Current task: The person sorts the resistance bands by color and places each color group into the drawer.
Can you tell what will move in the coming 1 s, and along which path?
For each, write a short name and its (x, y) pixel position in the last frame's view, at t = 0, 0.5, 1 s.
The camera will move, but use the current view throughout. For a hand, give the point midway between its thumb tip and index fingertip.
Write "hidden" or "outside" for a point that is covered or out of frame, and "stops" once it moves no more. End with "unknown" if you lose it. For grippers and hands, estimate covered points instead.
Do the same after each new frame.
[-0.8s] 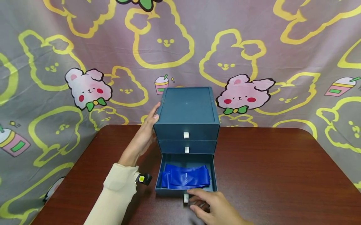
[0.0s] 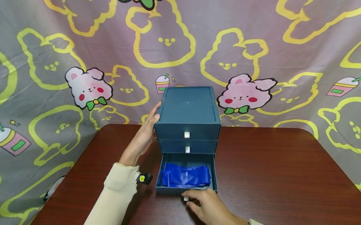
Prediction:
teal plastic drawer with white pull tab: (186, 179) (188, 171) hidden
right hand: (183, 200) (185, 185) unknown

